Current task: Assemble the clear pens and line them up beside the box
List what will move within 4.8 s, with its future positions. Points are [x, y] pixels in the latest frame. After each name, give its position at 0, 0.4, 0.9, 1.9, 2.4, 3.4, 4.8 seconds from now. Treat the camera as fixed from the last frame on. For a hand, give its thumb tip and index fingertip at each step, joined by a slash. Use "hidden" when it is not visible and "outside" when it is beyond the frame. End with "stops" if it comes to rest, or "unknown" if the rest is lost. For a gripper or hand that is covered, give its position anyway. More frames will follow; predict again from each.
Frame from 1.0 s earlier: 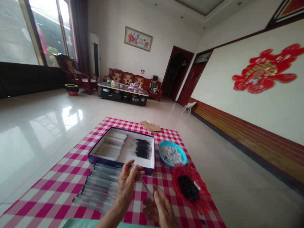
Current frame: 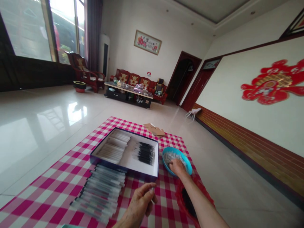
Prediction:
clear pen: [150, 193] [152, 193] [151, 188] [156, 200] [157, 201] [154, 202] [137, 200]
clear pen cap: hidden [169, 161] [173, 175] [164, 195] [163, 197] [163, 203] [155, 202]
left hand: [156, 189]/[157, 186] [158, 192]/[157, 186] [157, 189]/[157, 185] [164, 200]/[162, 202] [163, 201]/[164, 203] [157, 206]/[153, 219] [148, 204]/[148, 211]
right hand: [168, 163]/[169, 160] [167, 158]/[169, 157] [175, 176]/[172, 172] [166, 198]/[163, 191] unknown

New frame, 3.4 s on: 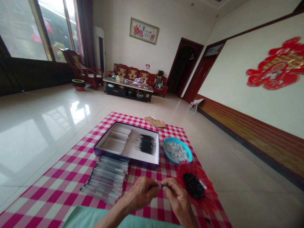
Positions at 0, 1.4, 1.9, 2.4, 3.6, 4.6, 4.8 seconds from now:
clear pen: [155, 186] [139, 183] [139, 184] [139, 185] [135, 185] [118, 201] [104, 193]
clear pen cap: [163, 186] [157, 186] [157, 187] [156, 189] [154, 190] [131, 205] [115, 197]
left hand: [158, 188]/[154, 199] [150, 187]/[150, 193] [149, 187]/[150, 193] [149, 187]/[150, 194] [153, 190]/[151, 197] [128, 209]/[130, 210] [110, 194]/[116, 196]
right hand: [165, 187]/[162, 186] [158, 187]/[155, 189] unknown

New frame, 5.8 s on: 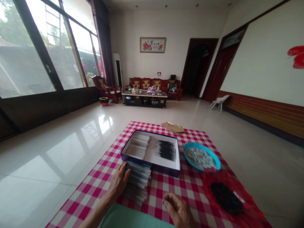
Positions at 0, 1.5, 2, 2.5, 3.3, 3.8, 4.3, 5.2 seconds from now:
clear pen barrel: hidden hidden [140, 146] [148, 143] [148, 145] [149, 146] [150, 146] [169, 163]
black ink refill: hidden hidden hidden hidden [163, 157] [159, 159] [159, 157] [181, 158]
left hand: [128, 169]/[127, 162] [150, 148]/[152, 148] [140, 148]/[142, 149] [150, 144]/[152, 142] [150, 145]/[153, 143] [151, 146]/[153, 144] [151, 146]/[154, 146] [172, 164]/[176, 163]

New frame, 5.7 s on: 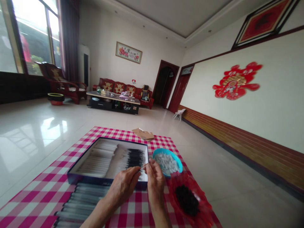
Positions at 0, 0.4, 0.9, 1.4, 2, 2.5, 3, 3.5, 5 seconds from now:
clear pen barrel: [138, 170] [136, 170] [140, 173] [141, 180] [142, 180] [141, 180] [139, 182] [136, 183] [133, 184]
small black pen end plug: hidden hidden [180, 190] [180, 183] [149, 178] [148, 179] [148, 180] stops
left hand: [138, 173]/[142, 172] [137, 171]/[140, 165] [140, 177]/[145, 174] [145, 181]/[148, 179] [146, 181]/[150, 182] [145, 182]/[148, 183] [145, 182]/[144, 189] [144, 182]/[142, 189] [144, 185]/[143, 191]
right hand: [148, 165]/[148, 162] [147, 169]/[143, 167] [182, 190]/[179, 188] [180, 183]/[177, 183] [152, 179]/[150, 175] [150, 180]/[147, 178] [151, 181]/[148, 182] [151, 179]/[148, 183] [150, 178]/[151, 191]

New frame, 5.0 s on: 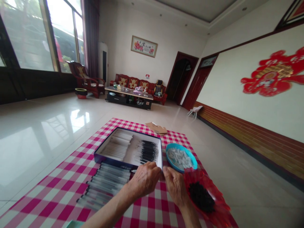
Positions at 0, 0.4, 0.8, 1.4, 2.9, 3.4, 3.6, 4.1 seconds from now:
clear pen barrel: [148, 171] [157, 161] [148, 156] [146, 152] [158, 166] [158, 169] stops
small black pen end plug: [162, 171] [169, 166] [158, 169] hidden hidden hidden hidden hidden
left hand: [159, 173]/[157, 178] [159, 166]/[159, 167] [151, 152]/[152, 158] [150, 150]/[151, 153] [161, 168]/[165, 165] [162, 170]/[164, 174] [164, 169]/[161, 182] [160, 168]/[160, 179]
right hand: [165, 168]/[165, 179] [171, 163]/[168, 173] [161, 167]/[154, 173] [164, 165]/[160, 168] [172, 162]/[168, 158] [169, 164]/[165, 161] [169, 163]/[165, 160] [166, 161]/[163, 159]

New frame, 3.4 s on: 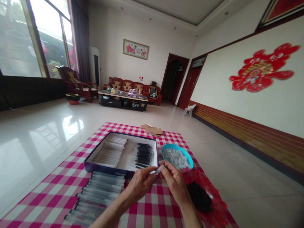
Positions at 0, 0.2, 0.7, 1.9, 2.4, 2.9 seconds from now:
clear pen barrel: [153, 172] [153, 174] [151, 173] [152, 170] [96, 200] [90, 222]
left hand: [156, 174]/[160, 177] [159, 172]/[156, 186] [154, 172]/[155, 183] [152, 173]/[154, 172] [101, 199]/[109, 197] outside/[100, 223]
right hand: [163, 166]/[159, 163] [163, 165]/[159, 163] [160, 164]/[158, 161] [169, 159]/[169, 153] [152, 215]/[150, 203] [143, 225]/[141, 213]

